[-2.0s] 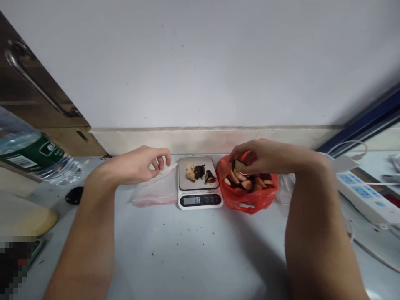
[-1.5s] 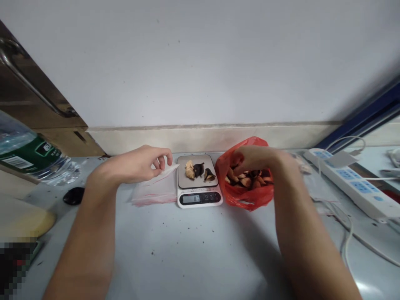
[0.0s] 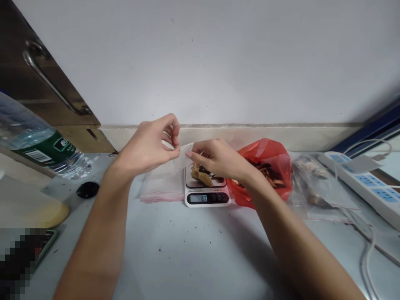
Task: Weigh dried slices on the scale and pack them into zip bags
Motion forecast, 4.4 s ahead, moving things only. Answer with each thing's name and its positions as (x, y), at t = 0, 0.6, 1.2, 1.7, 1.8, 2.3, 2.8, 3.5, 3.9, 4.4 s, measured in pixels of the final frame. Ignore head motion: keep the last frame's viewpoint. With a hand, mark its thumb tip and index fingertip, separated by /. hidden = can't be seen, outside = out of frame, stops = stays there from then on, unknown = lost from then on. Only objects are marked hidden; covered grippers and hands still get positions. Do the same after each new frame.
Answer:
clear zip bag: (172, 167) (181, 155) (170, 165) (175, 169) (173, 167) (170, 171) (176, 170) (172, 169) (175, 165) (201, 167)
bunch of dried slices: (202, 173) (202, 173) (203, 173) (202, 173) (202, 173) (204, 169) (197, 153) (157, 181) (165, 179) (197, 181)
left hand: (182, 148)/(176, 139) (195, 174)/(192, 136) (181, 176)/(177, 156) (195, 182)/(188, 160) (191, 179)/(185, 156) (186, 179)/(183, 157) (200, 180)/(191, 161) (186, 177)/(182, 158) (188, 164)/(190, 139) (185, 145)/(183, 145)
right hand: (185, 155)/(198, 164) (196, 144)/(206, 142) (216, 173)/(210, 164) (188, 153)/(197, 155) (193, 149)/(198, 152) (206, 179)/(200, 173) (197, 157)/(190, 150) (201, 168)/(190, 161) (197, 160)/(194, 160) (190, 148)/(213, 148)

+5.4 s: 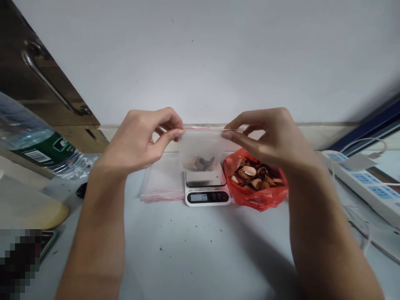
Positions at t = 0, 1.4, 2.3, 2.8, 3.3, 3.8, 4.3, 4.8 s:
clear zip bag: (202, 152) (318, 172) (318, 172) (318, 172) (318, 172) hidden hidden hidden
bunch of dried slices: hidden hidden hidden hidden (249, 171) (256, 166) (246, 157) (207, 163)
left hand: (181, 132)/(179, 139) (235, 147)/(230, 153) (215, 167)/(215, 164) (212, 167)/(210, 165) (204, 166)/(206, 162) (201, 169)/(204, 165) (189, 165)/(193, 162) (182, 171)/(186, 166)
right hand: (223, 134)/(223, 142) (334, 178)/(313, 169) (250, 184)/(242, 177) (250, 176)/(243, 175) (255, 178)/(244, 181) (260, 172)/(245, 171) (244, 167)/(232, 160) (211, 170)/(198, 167)

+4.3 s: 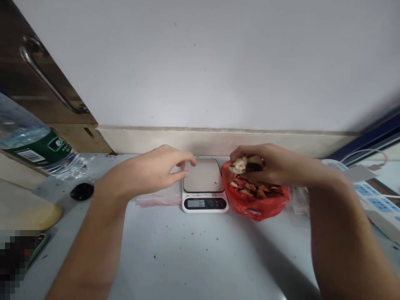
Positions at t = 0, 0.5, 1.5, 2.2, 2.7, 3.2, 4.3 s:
clear zip bag: (159, 193) (159, 193) (159, 193) (159, 193) (159, 193) (159, 193) (174, 164)
bunch of dried slices: (245, 165) (205, 168) (207, 169) (207, 172) stops
left hand: (186, 171)/(191, 167) (180, 176)/(184, 170) (186, 180)/(187, 173) (178, 174)/(180, 163) (175, 184)/(175, 173) (164, 174)/(170, 174) (182, 175)/(181, 149)
right hand: (242, 175)/(231, 168) (209, 176)/(196, 171) (207, 166)/(200, 165) (222, 166)/(216, 162) (215, 171)/(209, 166) (234, 165)/(229, 162) (210, 176)/(198, 157)

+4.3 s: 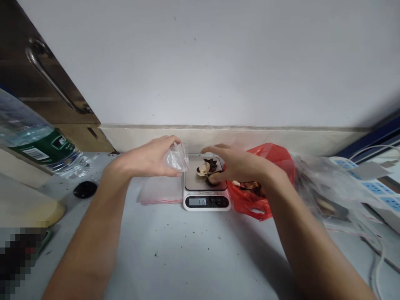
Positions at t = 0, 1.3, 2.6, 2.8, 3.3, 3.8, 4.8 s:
clear zip bag: (174, 160) (176, 159) (200, 167) (198, 160) (204, 154) (206, 164) (202, 158)
bunch of dried slices: (209, 170) (194, 149) (200, 178) (195, 171) (201, 165) (207, 175) (200, 169)
left hand: (183, 172)/(182, 147) (198, 166)/(195, 148) (200, 144)/(193, 153) (188, 139)/(182, 148) (197, 133)/(194, 139) (207, 139)/(210, 145) (189, 134)/(187, 143)
right hand: (212, 174)/(200, 154) (199, 149)/(187, 125) (200, 149)/(215, 156) (218, 146)/(226, 151) (226, 142)/(237, 146) (202, 147)/(213, 152) (225, 143)/(240, 149)

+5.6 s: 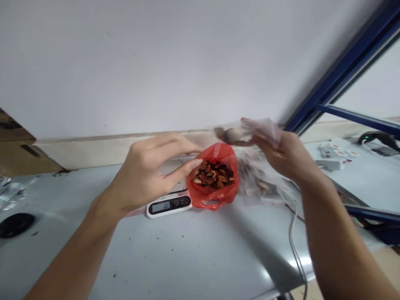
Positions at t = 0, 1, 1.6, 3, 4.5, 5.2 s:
clear zip bag: (247, 133) (263, 168) (263, 168) (263, 168) (263, 168) hidden
clear zip bag: (110, 201) (110, 201) (110, 201) (110, 201) (146, 169) (130, 174)
bunch of dried slices: hidden hidden (197, 172) (164, 180) (164, 185) (166, 181)
left hand: (199, 158)/(204, 158) (194, 171)/(197, 175) (191, 169)/(193, 173) (128, 200)/(128, 194) (142, 159)/(136, 145) (136, 185)/(144, 161)

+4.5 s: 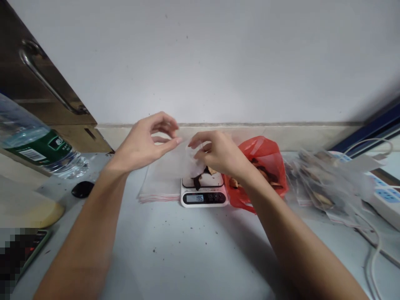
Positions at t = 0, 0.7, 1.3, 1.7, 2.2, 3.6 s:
clear zip bag: (191, 157) (170, 160) (179, 166) (175, 163) (181, 162) (193, 159)
bunch of dried slices: (202, 176) (200, 172) (203, 155) (194, 147) (175, 180) (191, 171)
left hand: (187, 146)/(179, 132) (175, 172)/(180, 150) (189, 178)/(191, 162) (189, 168)/(191, 152) (186, 165)/(197, 143) (178, 137)/(176, 147)
right hand: (200, 155)/(190, 153) (194, 177)/(195, 162) (199, 160)/(195, 154) (185, 151)/(176, 133) (204, 152)/(194, 147) (211, 139)/(215, 145)

